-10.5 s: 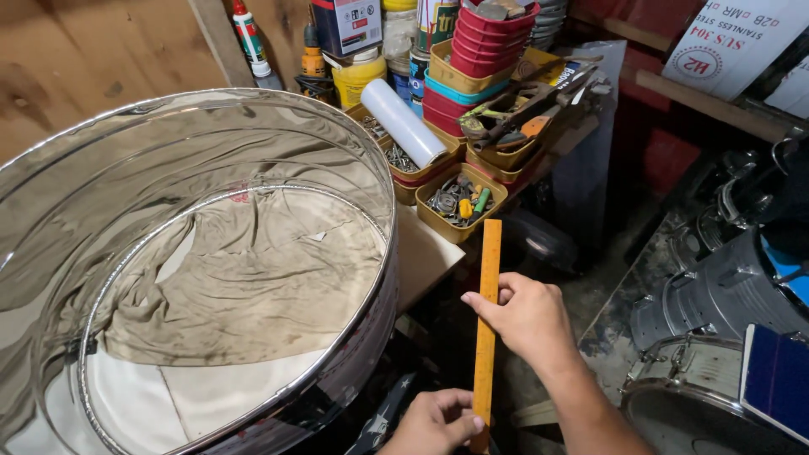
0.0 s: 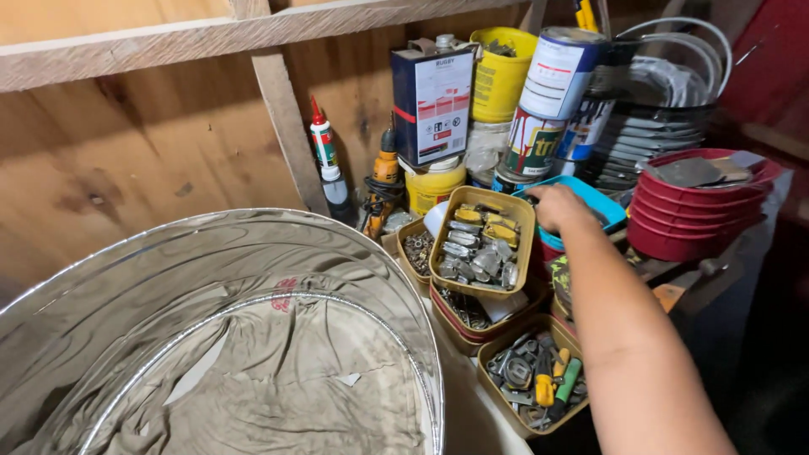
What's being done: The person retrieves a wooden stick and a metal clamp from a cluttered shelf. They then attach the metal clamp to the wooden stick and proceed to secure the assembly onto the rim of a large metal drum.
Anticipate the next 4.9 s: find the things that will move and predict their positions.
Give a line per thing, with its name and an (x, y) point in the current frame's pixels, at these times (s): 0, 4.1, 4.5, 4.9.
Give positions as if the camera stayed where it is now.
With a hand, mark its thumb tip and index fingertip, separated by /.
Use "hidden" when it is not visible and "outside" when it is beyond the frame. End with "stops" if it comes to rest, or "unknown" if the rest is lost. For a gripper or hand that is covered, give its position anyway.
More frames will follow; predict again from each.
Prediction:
tan plastic tub of chrome parts: (483, 240) (567, 198) (566, 207) (566, 207)
right hand: (539, 206)/(526, 197) (556, 210)/(563, 208) (560, 162)/(541, 190) (228, 198)/(211, 202)

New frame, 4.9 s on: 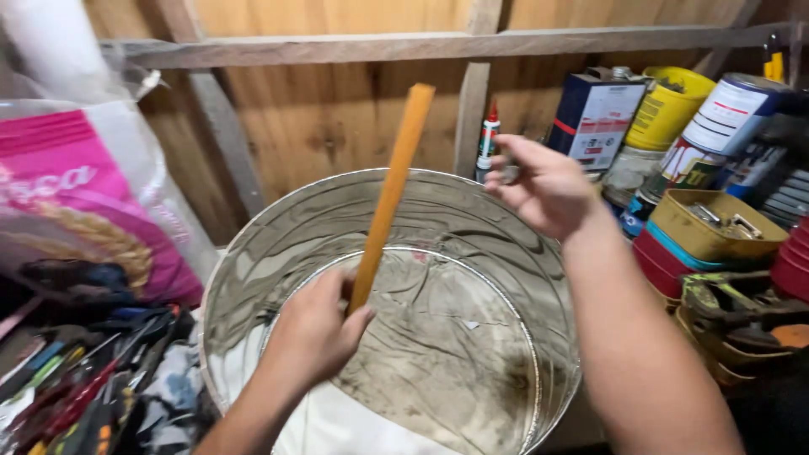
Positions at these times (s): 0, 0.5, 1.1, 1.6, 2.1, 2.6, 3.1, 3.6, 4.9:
wooden ruler stick: (383, 221) (373, 203) (381, 218) (380, 236) (384, 244) (380, 223) (387, 257) (390, 264) (392, 266)
small chrome metal clamp: (508, 171) (434, 192) (452, 181) (458, 181) (456, 183) (447, 187) (441, 192) (428, 202) (428, 203)
left hand: (370, 312)/(360, 290) (368, 275)/(360, 247) (372, 253)/(376, 259) (372, 262)/(379, 249) (380, 265)/(381, 253) (362, 224)/(374, 251) (380, 263)/(389, 254) (384, 273)/(394, 261) (385, 279)/(395, 267)
right hand: (510, 141)/(496, 142) (440, 175)/(414, 169) (461, 180)/(460, 157) (467, 178)/(466, 156) (461, 184)/(462, 158) (449, 189)/(451, 158) (445, 196)/(446, 166) (432, 205)/(430, 174) (427, 204)/(424, 173)

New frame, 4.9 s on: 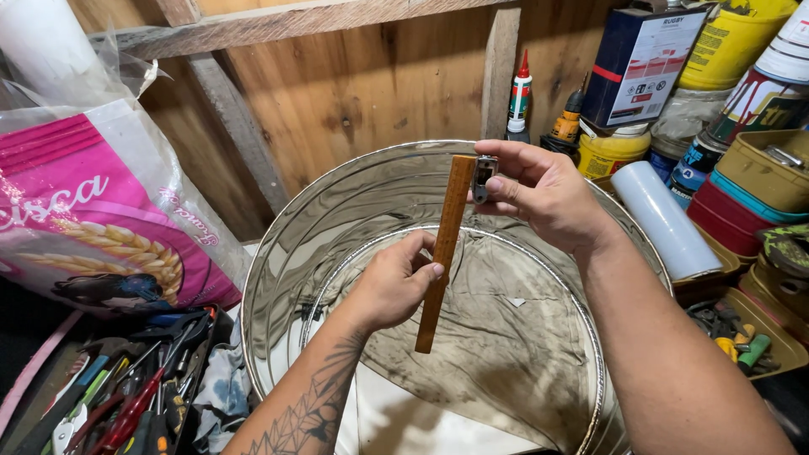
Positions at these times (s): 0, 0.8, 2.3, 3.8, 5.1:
wooden ruler stick: (444, 253) (443, 253) (454, 263) (438, 253) (456, 269)
small chrome metal clamp: (484, 178) (482, 179) (471, 171) (469, 189) (468, 176)
left hand: (438, 269)/(447, 254) (439, 268)/(446, 255) (448, 277)/(457, 263) (433, 265)/(437, 252) (451, 283)/(458, 269)
right hand: (485, 180)/(475, 143) (484, 182)/(473, 146) (466, 199)/(460, 157) (473, 214)/(465, 157) (463, 203)/(458, 161)

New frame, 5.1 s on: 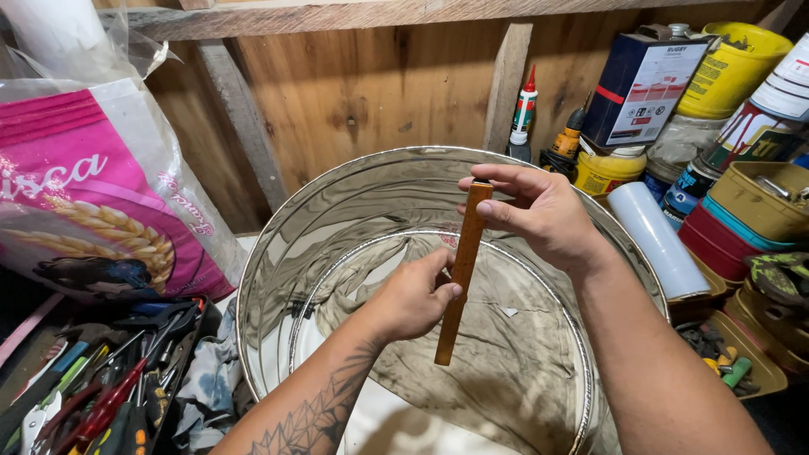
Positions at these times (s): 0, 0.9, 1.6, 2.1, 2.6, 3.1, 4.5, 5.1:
wooden ruler stick: (461, 273) (460, 272) (455, 269) (451, 236) (444, 249) (440, 320) (514, 239) (473, 219)
small chrome metal clamp: (482, 182) (481, 184) (472, 194) (458, 208) (458, 210) (432, 235) (434, 242) (430, 220)
left hand: (455, 287)/(462, 274) (454, 286)/(462, 271) (448, 285)/(455, 273) (442, 272)/(437, 232) (437, 266)/(435, 229) (426, 239)/(426, 219) (428, 253)/(427, 239) (417, 240)/(416, 214)
right hand: (475, 208)/(472, 167) (475, 211)/(472, 170) (463, 219)/(459, 181) (457, 228)/(447, 198) (455, 233)/(447, 196) (449, 234)/(440, 178) (451, 258)/(417, 206) (466, 228)/(467, 159)

